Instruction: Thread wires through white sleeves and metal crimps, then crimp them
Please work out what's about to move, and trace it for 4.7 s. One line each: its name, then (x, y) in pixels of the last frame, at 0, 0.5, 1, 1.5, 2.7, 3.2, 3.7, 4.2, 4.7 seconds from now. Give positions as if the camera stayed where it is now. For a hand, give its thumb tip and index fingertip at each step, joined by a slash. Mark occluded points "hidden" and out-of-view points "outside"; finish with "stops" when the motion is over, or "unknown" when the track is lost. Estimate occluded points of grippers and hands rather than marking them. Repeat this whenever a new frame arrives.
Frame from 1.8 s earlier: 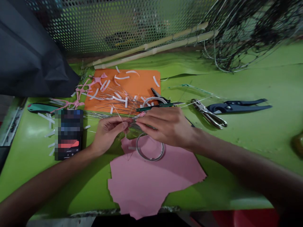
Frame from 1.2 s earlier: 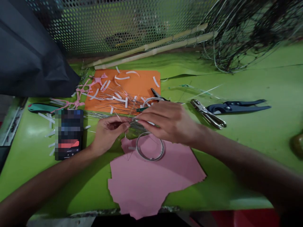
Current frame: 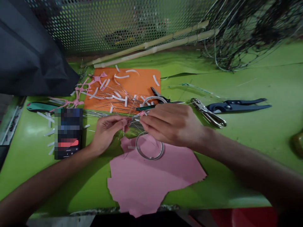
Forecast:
left hand: (128, 121)/(129, 121) (129, 122)/(129, 120) (126, 119)/(129, 124) (126, 118)/(130, 121) (132, 124)/(130, 121) (132, 125)/(132, 123) (131, 124)/(131, 123) (128, 120)/(129, 118) (121, 119)/(125, 116)
right hand: (143, 120)/(145, 122) (141, 122)/(146, 126) (141, 121)/(143, 125) (141, 121)/(144, 125) (140, 119)/(142, 121) (141, 121)/(141, 124) (141, 119)/(139, 122) (148, 119)/(139, 121) (143, 120)/(141, 125)

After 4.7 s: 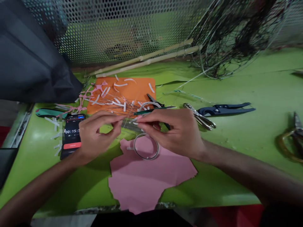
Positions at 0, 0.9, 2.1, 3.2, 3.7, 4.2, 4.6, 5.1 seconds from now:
thin wire assembly with white sleeves and crimp: (131, 119) (129, 129) (142, 118) (137, 123) stops
left hand: (120, 122)/(124, 120) (120, 147)/(130, 148) (114, 122)/(111, 127) (134, 130)/(131, 124) (134, 129)/(130, 123) (133, 130)/(131, 122) (135, 126)/(133, 121) (137, 127)/(134, 126)
right hand: (139, 123)/(138, 127) (127, 135)/(132, 133) (142, 120)/(145, 119) (139, 124)/(145, 123) (139, 123)/(144, 122) (139, 122)/(142, 122) (137, 124)/(140, 124) (137, 122)/(138, 128)

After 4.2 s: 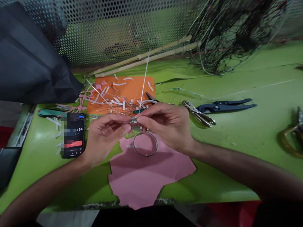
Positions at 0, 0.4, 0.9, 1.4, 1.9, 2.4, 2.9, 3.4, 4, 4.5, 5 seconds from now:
left hand: (131, 127)/(129, 120) (133, 123)/(131, 119) (134, 125)/(132, 124) (134, 123)/(130, 125) (135, 125)/(131, 126) (135, 126)/(134, 123) (138, 131)/(135, 123) (139, 131)/(134, 124) (137, 129)/(133, 124) stops
right hand: (136, 120)/(140, 120) (134, 121)/(138, 122) (135, 120)/(136, 125) (133, 122)/(134, 122) (134, 125)/(136, 124) (136, 124)/(140, 125) stops

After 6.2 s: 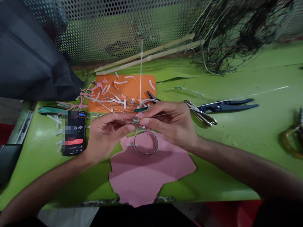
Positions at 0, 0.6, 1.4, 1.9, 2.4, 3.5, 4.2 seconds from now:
thin wire assembly with white sleeves and crimp: (137, 120) (137, 119) (133, 119) (133, 118) (132, 114) (136, 114) (135, 116)
left hand: (137, 128)/(134, 118) (137, 128)/(135, 120) (133, 119)/(128, 121) (136, 119)/(131, 121) (132, 114)/(129, 116) (136, 120)/(133, 117) (134, 118)/(132, 118)
right hand: (139, 121)/(143, 122) (138, 122)/(141, 124) (135, 119)/(136, 122) (133, 119)/(133, 122) (138, 115)/(130, 117) (138, 114)/(138, 114) (135, 117)/(135, 118)

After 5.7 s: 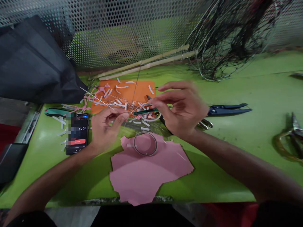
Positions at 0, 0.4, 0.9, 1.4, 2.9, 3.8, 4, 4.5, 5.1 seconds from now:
thin wire assembly with white sleeves and crimp: (131, 113) (132, 117) (137, 103) (134, 99) (133, 110) (137, 108) (138, 106) (132, 105) (132, 113)
left hand: (129, 114)/(126, 115) (126, 118)/(130, 118) (135, 106)/(132, 104) (136, 101)/(130, 102) (118, 119)/(129, 118) (128, 109)/(134, 111) (133, 108)/(137, 112) (119, 112)/(129, 112) (119, 122)/(128, 123)
right hand: (154, 100)/(154, 100) (133, 120)/(135, 120) (137, 105)/(138, 109) (145, 104)/(134, 105) (136, 111)/(134, 111) (142, 110)/(132, 113) (143, 112)/(136, 113) (135, 103)/(135, 108) (133, 116)/(132, 115)

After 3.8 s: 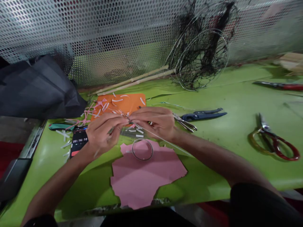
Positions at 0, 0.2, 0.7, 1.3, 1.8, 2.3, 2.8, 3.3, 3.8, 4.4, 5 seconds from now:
thin wire assembly with white sleeves and crimp: (129, 119) (131, 118) (125, 117) (125, 124) (126, 124) (130, 125) (132, 131) (120, 126) (123, 133) (126, 134) (123, 120)
left hand: (122, 121)/(127, 122) (127, 119)/(130, 122) (116, 124)/(124, 123) (116, 131)/(123, 132) (111, 128)/(122, 127) (122, 124)/(127, 127) (126, 131)/(128, 137) (103, 141)/(118, 139) (111, 149)/(123, 146) (113, 137)/(125, 140) (109, 130)/(120, 132)
right hand: (133, 121)/(125, 124) (136, 122)/(130, 123) (128, 116)/(128, 119) (126, 126)/(126, 125) (126, 128)/(127, 125) (135, 128)/(130, 128) (142, 143)/(139, 135) (125, 125)/(124, 127) (128, 138)/(124, 130) (131, 139)/(130, 139) (128, 121)/(126, 125)

